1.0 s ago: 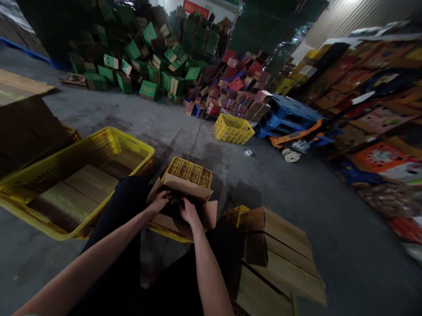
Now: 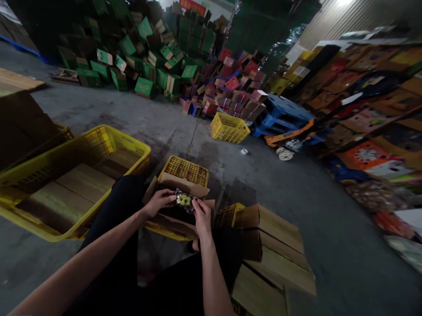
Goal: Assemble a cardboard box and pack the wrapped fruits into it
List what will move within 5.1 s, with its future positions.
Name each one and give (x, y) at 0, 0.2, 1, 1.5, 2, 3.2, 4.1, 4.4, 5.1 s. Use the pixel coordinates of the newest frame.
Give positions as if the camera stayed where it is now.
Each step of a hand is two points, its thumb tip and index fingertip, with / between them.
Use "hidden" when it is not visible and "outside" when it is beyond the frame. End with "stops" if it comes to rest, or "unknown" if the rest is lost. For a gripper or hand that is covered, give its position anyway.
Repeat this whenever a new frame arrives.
right hand: (194, 201)/(192, 196) (195, 200)/(193, 196) (193, 201)/(191, 197) (193, 201)/(191, 200) (194, 200)/(189, 199) (192, 203)/(192, 201) (191, 205)/(192, 204) (190, 206)/(190, 206) (187, 207)/(186, 204)

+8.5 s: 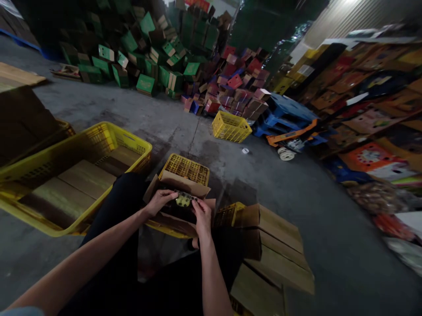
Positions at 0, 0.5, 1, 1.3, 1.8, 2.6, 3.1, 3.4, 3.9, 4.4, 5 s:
left hand: (178, 193)/(179, 196) (177, 191)/(179, 192) (173, 188)/(175, 189) (173, 188)/(175, 190) (175, 189)/(178, 191) (176, 192)/(180, 193) (178, 196)/(178, 193) (178, 198)/(177, 187) (179, 200)/(180, 194) (179, 200)/(181, 193) (180, 203)/(183, 193)

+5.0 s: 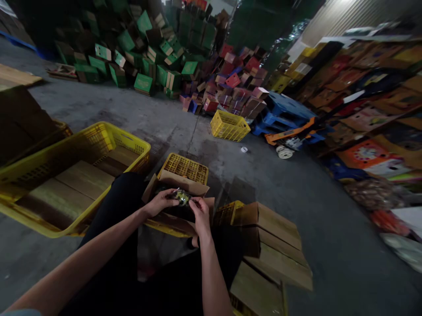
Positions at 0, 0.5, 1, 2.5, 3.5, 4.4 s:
left hand: (179, 202)/(182, 192) (179, 204)/(182, 194) (180, 205)/(182, 197) (179, 200)/(178, 188) (174, 190)/(171, 194) (177, 196)/(177, 196)

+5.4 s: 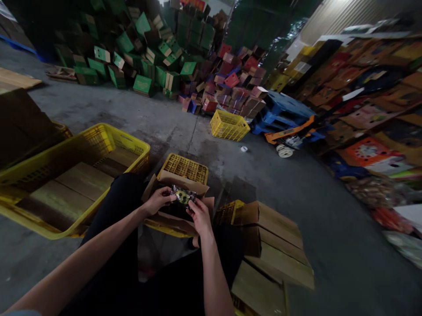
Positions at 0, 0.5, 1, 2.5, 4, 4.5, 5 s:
plastic-wrapped dark fruit with yellow-green label: (183, 196) (184, 195) (184, 195) (183, 200) (185, 196) (192, 198) (195, 188)
open brown cardboard box: (178, 206) (178, 206) (178, 206) (178, 206) (178, 206) (179, 204) (184, 195)
left hand: (177, 197)/(174, 195) (177, 197)/(176, 193) (177, 198)/(177, 192) (176, 193)/(179, 192) (181, 194)/(183, 180) (173, 185)/(169, 179) (177, 182)/(176, 175)
right hand: (190, 201)/(190, 197) (191, 201)/(192, 197) (191, 200)/(192, 197) (192, 200)/(191, 200) (193, 202)/(195, 195) (198, 200)/(199, 196) (202, 190)/(202, 187)

